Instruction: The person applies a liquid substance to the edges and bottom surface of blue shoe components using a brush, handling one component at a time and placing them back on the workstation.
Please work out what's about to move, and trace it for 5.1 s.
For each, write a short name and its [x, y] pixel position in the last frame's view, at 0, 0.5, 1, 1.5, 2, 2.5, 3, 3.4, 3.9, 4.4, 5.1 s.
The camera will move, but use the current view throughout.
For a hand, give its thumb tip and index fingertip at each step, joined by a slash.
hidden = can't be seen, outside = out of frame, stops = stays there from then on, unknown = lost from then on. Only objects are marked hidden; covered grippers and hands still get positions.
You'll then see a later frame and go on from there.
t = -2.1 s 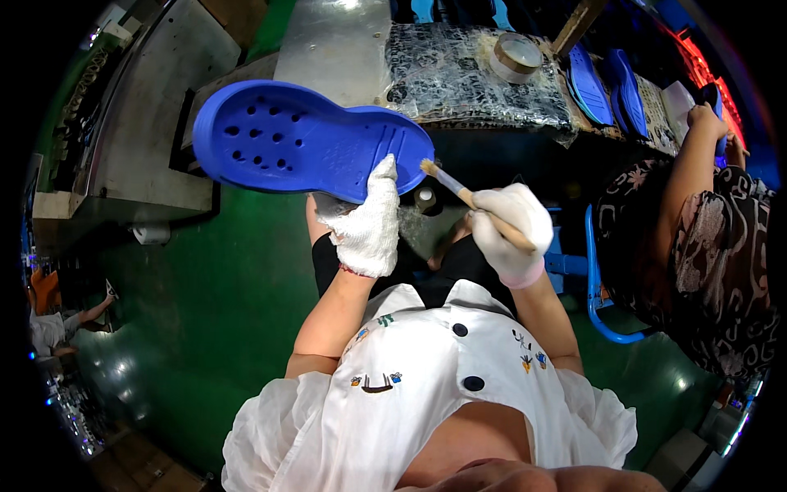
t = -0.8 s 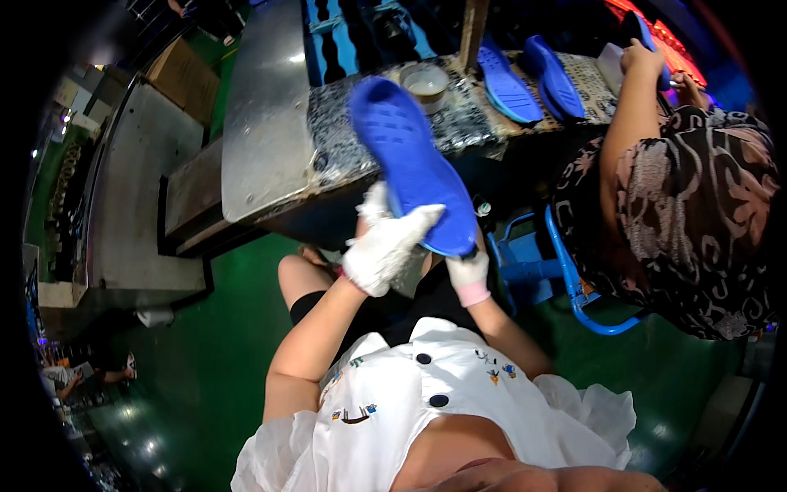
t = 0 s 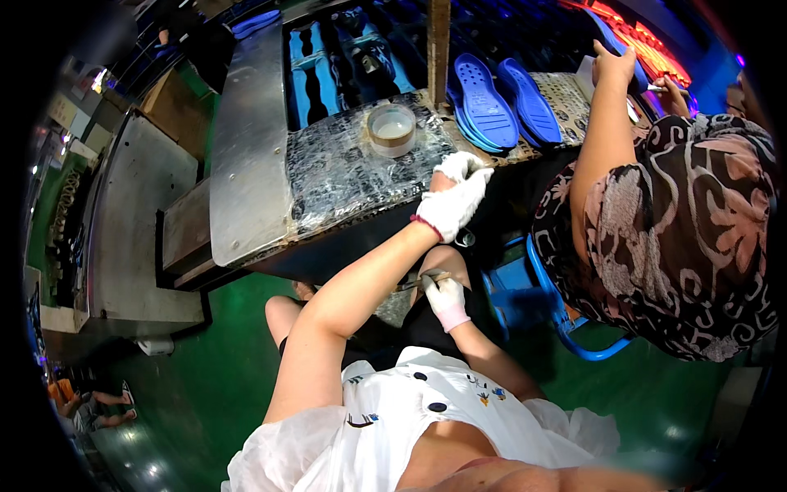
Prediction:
wooden-handled brush: [421, 282] [425, 279] [428, 279] [435, 272] [408, 105] [452, 98] [464, 107] [463, 104] [464, 103] [456, 116] [442, 117]
left hand: [486, 169]/[478, 167] [429, 143]/[365, 100] unknown
right hand: [424, 277]/[422, 276] [423, 277]/[420, 280] [425, 276]/[423, 278] [442, 268]/[440, 268] [405, 109]/[410, 104] [458, 86]/[450, 99] [488, 105]/[471, 105] [490, 105]/[471, 103] [487, 106]/[470, 104] [477, 112]/[469, 115] [472, 115]/[455, 115]

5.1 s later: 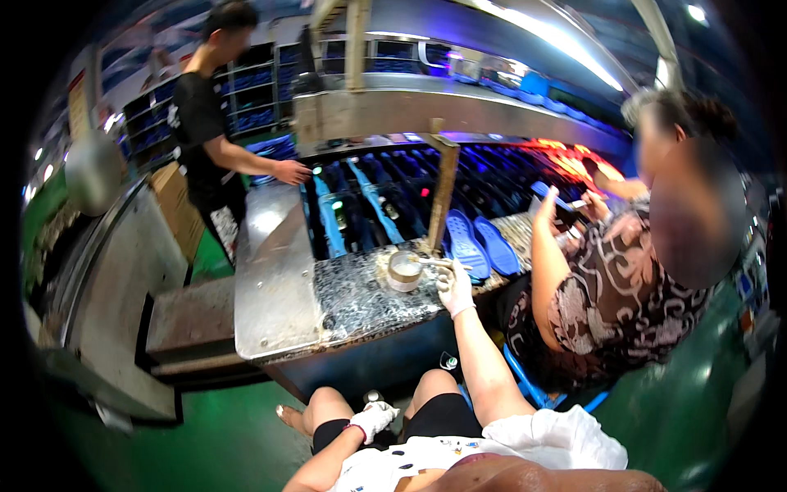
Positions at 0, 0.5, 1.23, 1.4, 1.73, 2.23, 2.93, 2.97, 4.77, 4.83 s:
left hand: [397, 414]/[392, 419] [396, 415]/[389, 420] [395, 423]/[397, 419] [390, 422]/[392, 419] [396, 423]/[393, 420] [402, 418]/[393, 423] [387, 419]/[382, 425] [385, 419]/[381, 425] [290, 365]/[291, 363] [299, 362]/[302, 358]

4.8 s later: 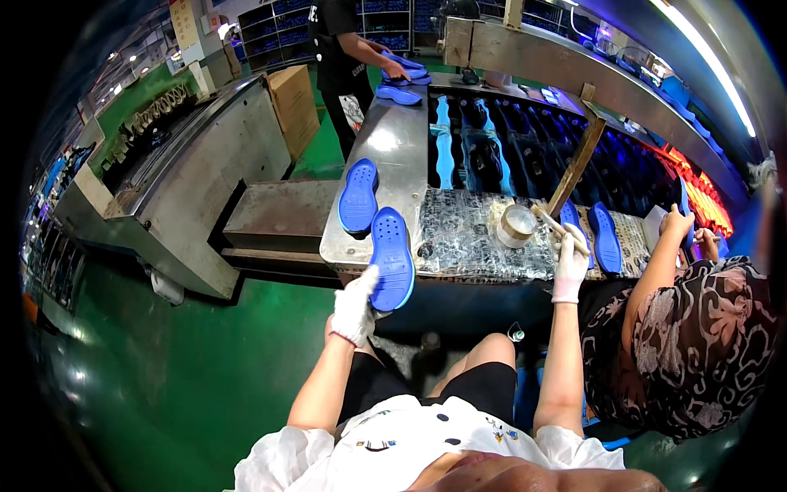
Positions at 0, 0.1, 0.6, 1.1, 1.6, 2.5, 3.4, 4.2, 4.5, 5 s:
wooden-handled brush: [561, 230] [559, 235] [511, 321] [481, 334] [479, 334] [483, 344] [474, 345] [468, 347] [495, 324] [491, 334]
blue shoe sole: [391, 258] [390, 264] [357, 235] [365, 249] [379, 244] [441, 262] [600, 240] stops
blue shoe sole: [359, 196] [359, 196] [359, 196] [359, 196] [359, 196] [359, 196] [359, 196] [326, 210] [344, 218] [371, 255]
left hand: [371, 280]/[372, 278] [381, 280]/[384, 277] [408, 278]/[388, 261] [421, 294]/[396, 276] [428, 297]/[407, 278] [461, 308]/[455, 294] [536, 262]/[534, 248] [306, 213]/[302, 223] [378, 253]/[359, 236] [424, 296]/[399, 280]
right hand: [572, 237]/[568, 227] [566, 244]/[565, 234] [517, 326]/[517, 313] [473, 332]/[475, 324] [476, 330]/[477, 326] [486, 336]/[483, 339] [475, 340]/[475, 346] [471, 341]/[470, 343] [496, 327]/[495, 320] [484, 333]/[491, 323]

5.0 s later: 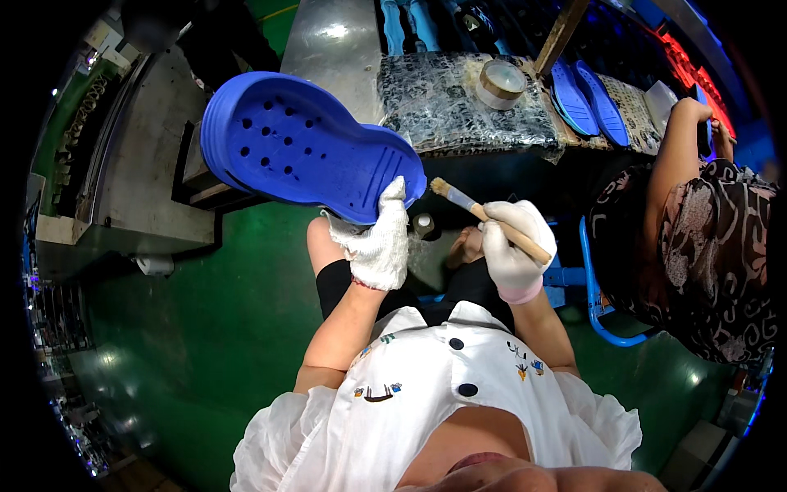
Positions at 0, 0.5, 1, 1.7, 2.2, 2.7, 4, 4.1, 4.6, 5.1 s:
wooden-handled brush: [491, 220] [478, 227] [505, 210] [478, 223] [464, 226] [470, 228] [511, 212] [492, 215] [497, 222] [489, 227]
blue shoe sole: [314, 148] [308, 156] [324, 140] [582, 88] [572, 89] stops
blue shoe sole: hidden hidden hidden hidden hidden [352, 49] [328, 162] [336, 167] [334, 165] [341, 166]
left hand: [396, 181]/[361, 167] [396, 182]/[360, 169] [400, 174]/[373, 164] [593, 110]/[584, 127] [395, 127]/[386, 124] [363, 103]/[343, 75] [395, 173]/[359, 160] [402, 179]/[362, 159] [398, 181]/[367, 167] [400, 183]/[378, 171]
right hand: [481, 218]/[489, 207] [478, 223]/[479, 216] [502, 212]/[501, 206] [468, 224]/[469, 225] [468, 220]/[466, 223] [471, 221]/[469, 224] [518, 216]/[515, 202] [499, 219]/[494, 205] [488, 220]/[494, 211] [486, 221]/[486, 219]

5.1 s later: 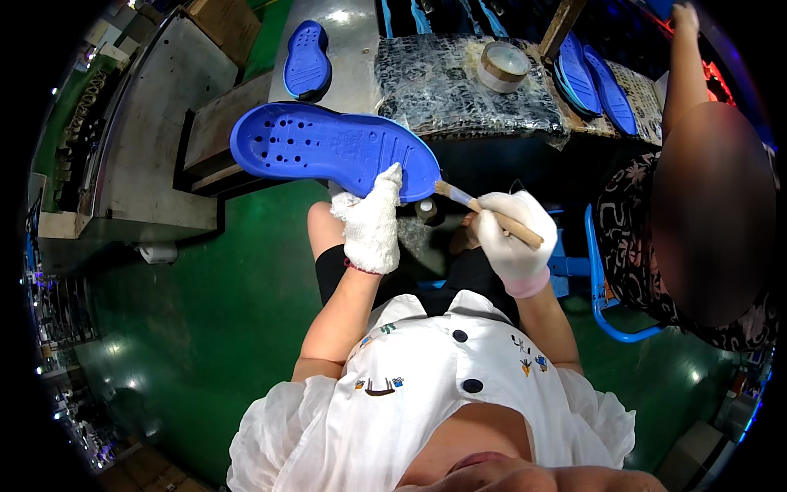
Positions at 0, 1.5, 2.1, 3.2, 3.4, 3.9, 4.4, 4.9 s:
wooden-handled brush: [488, 214] [481, 213] [481, 213] [489, 213] [501, 199] [480, 204] [486, 206] [496, 218]
blue shoe sole: [336, 150] [443, 119] [624, 90] stops
blue shoe sole: [306, 59] [306, 59] [306, 59] [230, 94] [231, 128] [309, 148] [312, 147] [307, 160]
left hand: [398, 167]/[375, 155] [468, 148]/[468, 143] [624, 113]/[600, 85] [237, 116]/[242, 124] [291, 129]/[270, 133] [402, 171]/[376, 156] stops
right hand: [486, 208]/[486, 206] [487, 206]/[485, 207] [482, 207]/[479, 208] [493, 206]/[489, 209] [505, 195]/[502, 193] [480, 208]/[482, 196] [487, 206]/[488, 199] [485, 214]/[490, 206]

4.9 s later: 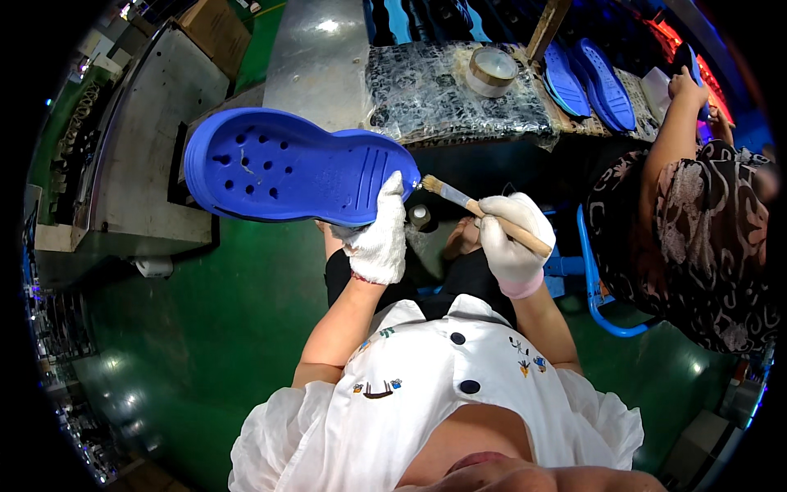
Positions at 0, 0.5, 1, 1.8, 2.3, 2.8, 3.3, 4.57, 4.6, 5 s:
wooden-handled brush: [487, 215] [501, 200] [485, 213] [548, 119] [530, 54] [551, 83] [534, 72] [544, 78] stops
blue shoe sole: [301, 167] [376, 123] [592, 92] [567, 69] stops
left hand: [392, 174]/[366, 164] [442, 175]/[428, 166] [592, 122]/[586, 123] [330, 103]/[317, 122] [335, 102]/[323, 122] [342, 98]/[337, 108] [336, 91]/[328, 110] [338, 92]/[331, 109] [341, 92]/[334, 108] [333, 102]/[323, 120]
right hand: [477, 213]/[481, 204] [504, 203]/[501, 196] [478, 215]/[477, 214] [544, 118]/[542, 108] [522, 56]/[523, 54] [558, 82]/[547, 78] [561, 77]/[546, 72] [566, 81]/[552, 77] [568, 83]/[554, 79] [558, 83]/[545, 79]

